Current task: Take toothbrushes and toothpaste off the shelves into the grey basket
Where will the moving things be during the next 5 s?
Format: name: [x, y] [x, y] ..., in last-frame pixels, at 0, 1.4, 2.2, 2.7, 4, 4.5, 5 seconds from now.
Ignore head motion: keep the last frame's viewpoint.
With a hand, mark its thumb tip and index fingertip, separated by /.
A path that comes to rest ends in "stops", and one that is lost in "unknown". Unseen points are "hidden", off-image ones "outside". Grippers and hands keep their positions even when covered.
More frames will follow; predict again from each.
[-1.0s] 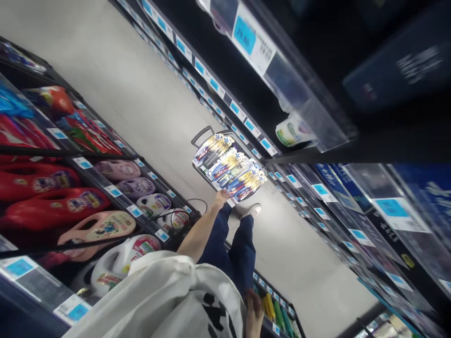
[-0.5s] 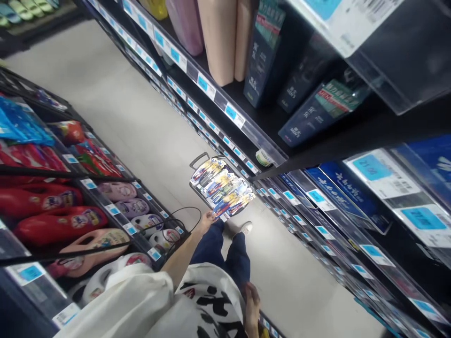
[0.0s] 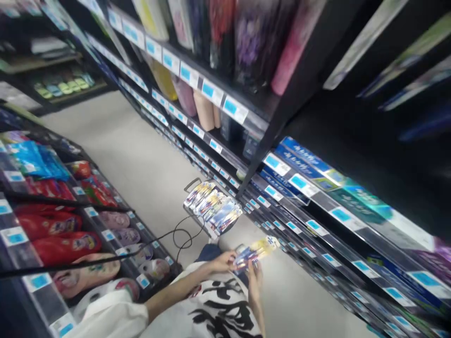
yellow pack of blue and red toothbrushes: [255, 252] [321, 279] [358, 261] outside outside outside hidden
left hand: [240, 270]/[238, 261] [302, 291]/[302, 316] [305, 295]/[300, 283] [298, 298]/[292, 292] [291, 301]/[284, 296] [288, 293]/[283, 292] [267, 268]/[268, 268]

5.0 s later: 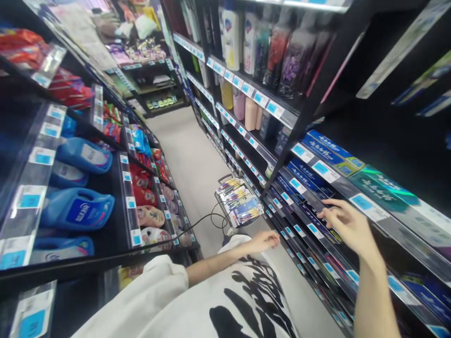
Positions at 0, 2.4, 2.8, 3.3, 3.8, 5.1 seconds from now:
yellow pack of blue and red toothbrushes: [245, 208] [257, 202] [285, 218] [310, 238] [319, 244] outside
left hand: [278, 242]/[280, 243] [242, 201]/[242, 200] [260, 237]/[267, 243] [291, 256]/[294, 248] [298, 263]/[303, 248] [287, 280]/[291, 284]
right hand: [322, 211]/[322, 202] [256, 220]/[251, 223] [281, 215]/[280, 213] [310, 244]/[302, 234] [312, 258]/[315, 243] outside

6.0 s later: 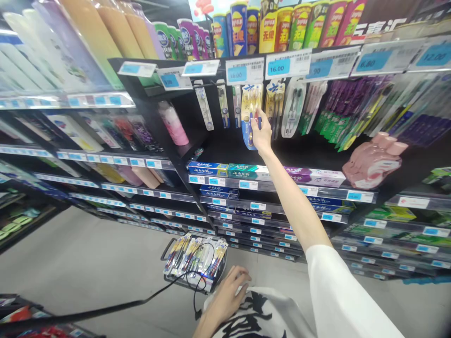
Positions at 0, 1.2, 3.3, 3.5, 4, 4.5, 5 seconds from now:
yellow pack of black toothbrushes: hidden hidden [178, 249] [175, 250] [184, 245] [212, 234] [256, 237]
left hand: [245, 284]/[252, 283] [241, 284]/[246, 282] [176, 258]/[174, 258] [173, 258]/[172, 259] [180, 263]/[181, 258] [210, 251]/[212, 251] [254, 273]/[254, 264]
right hand: [253, 117]/[257, 107] [227, 222]/[227, 219] unknown

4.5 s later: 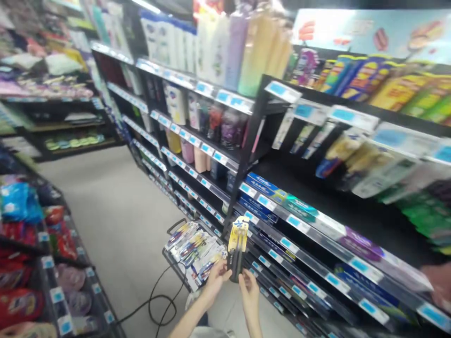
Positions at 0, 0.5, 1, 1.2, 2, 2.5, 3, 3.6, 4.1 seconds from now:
yellow pack of black toothbrushes: [237, 248] [293, 288] [295, 291] [297, 289] [307, 308] [370, 252] [400, 202] [386, 189] [371, 174]
left hand: [234, 268]/[232, 267] [287, 336]/[284, 321] outside/[283, 317] outside/[302, 332] outside/[312, 334] outside outside outside outside
right hand: [241, 274]/[241, 269] [285, 337]/[279, 325] outside/[286, 333] outside/[291, 332] outside [389, 297]/[371, 284] [420, 240]/[398, 231] [391, 213]/[377, 213] [376, 189]/[364, 191]

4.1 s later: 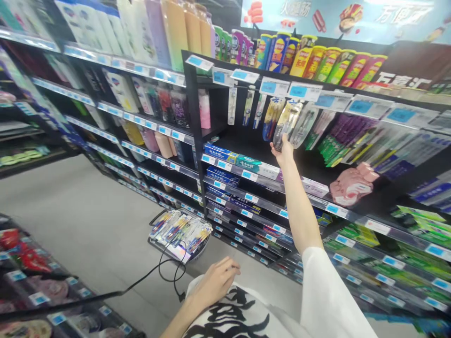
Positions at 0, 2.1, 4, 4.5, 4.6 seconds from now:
yellow pack of blue and red toothbrushes: hidden [176, 230] [222, 247] [239, 237] [239, 241]
left hand: [233, 273]/[241, 277] [166, 237]/[165, 241] unknown
right hand: [285, 132]/[281, 137] [195, 265]/[200, 276] [212, 251]/[213, 253] [231, 250]/[229, 243] [235, 251]/[229, 245]

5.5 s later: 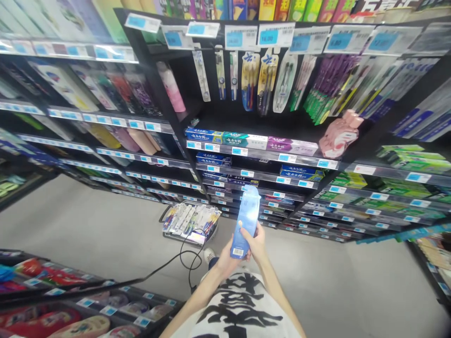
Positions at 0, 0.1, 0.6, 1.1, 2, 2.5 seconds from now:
yellow pack of blue and red toothbrushes: [246, 223] [246, 222] [247, 221] [245, 222] [243, 215] [221, 194]
left hand: [236, 234]/[249, 246] [237, 234]/[248, 245] [240, 235]/[250, 243] [237, 233]/[250, 245] [245, 236]/[243, 234] [219, 209]/[223, 214]
right hand: [241, 228]/[245, 222] [241, 228]/[246, 222] [245, 227]/[248, 222] [251, 223]/[249, 227] [254, 211]/[231, 218] [221, 201]/[221, 201]

